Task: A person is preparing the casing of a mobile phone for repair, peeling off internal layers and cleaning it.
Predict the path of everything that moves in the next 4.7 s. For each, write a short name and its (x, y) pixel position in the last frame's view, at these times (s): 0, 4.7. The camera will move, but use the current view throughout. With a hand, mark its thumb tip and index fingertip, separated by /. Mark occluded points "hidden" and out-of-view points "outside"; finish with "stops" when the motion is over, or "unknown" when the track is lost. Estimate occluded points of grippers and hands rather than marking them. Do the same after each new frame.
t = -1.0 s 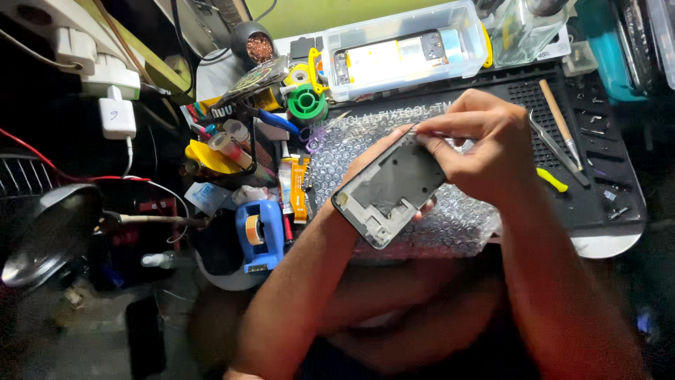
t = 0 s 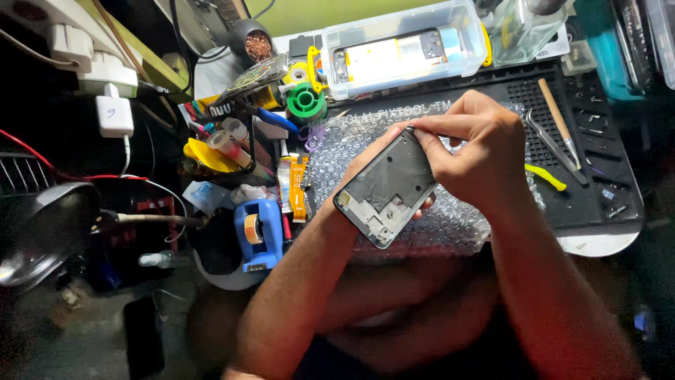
small metal scraping tool: (418, 130) (406, 138)

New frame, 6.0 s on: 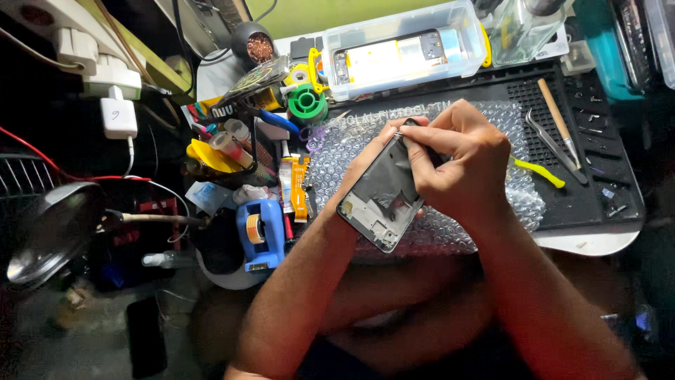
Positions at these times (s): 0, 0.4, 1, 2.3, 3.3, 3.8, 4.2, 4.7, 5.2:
small metal scraping tool: (405, 136) (404, 137) (426, 121) (402, 136) (402, 137) (400, 140) (398, 144) (399, 139) (395, 146)
right hand: (414, 132)/(403, 127) (411, 136)/(401, 129) (424, 124)/(420, 109) (409, 136)/(399, 134) (408, 134)/(403, 134) (407, 136)/(397, 138) (407, 138)/(393, 140) (405, 135)/(395, 138) (401, 144)/(389, 145)

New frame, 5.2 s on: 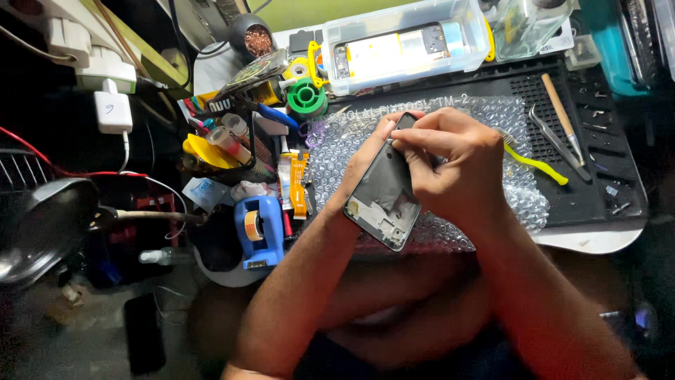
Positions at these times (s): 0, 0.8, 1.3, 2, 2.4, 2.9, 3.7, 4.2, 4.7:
small metal scraping tool: (398, 142) (393, 146) stops
left hand: (394, 119)/(419, 117) (395, 121)/(418, 115) (391, 116)/(415, 116) (393, 119)/(418, 116) (395, 120)/(417, 117) (392, 119)/(417, 116) (405, 132)/(419, 119) (397, 123)/(416, 117) (395, 119)/(418, 116)
right hand: (404, 141)/(391, 142) (404, 143)/(389, 144) (400, 145)/(388, 147) (398, 138)/(388, 143) (396, 142)/(387, 143) (397, 143)/(387, 145) stops

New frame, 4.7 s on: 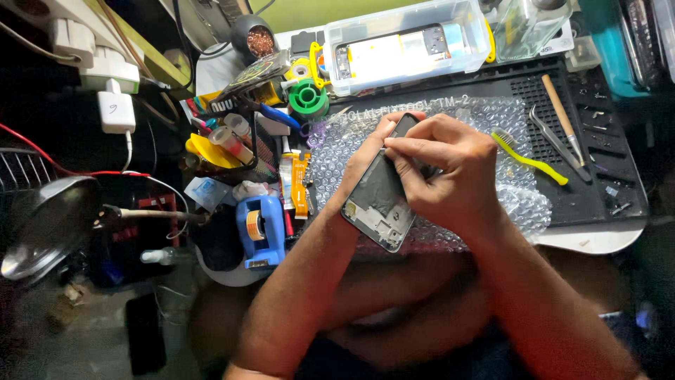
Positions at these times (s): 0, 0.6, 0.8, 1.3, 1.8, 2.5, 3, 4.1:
left hand: (396, 121)/(419, 118) (403, 129)/(418, 119) (393, 120)/(417, 116) (395, 121)/(416, 117) (392, 121)/(416, 117) (392, 121)/(417, 118) (389, 121)/(413, 116) (387, 133)/(396, 137)

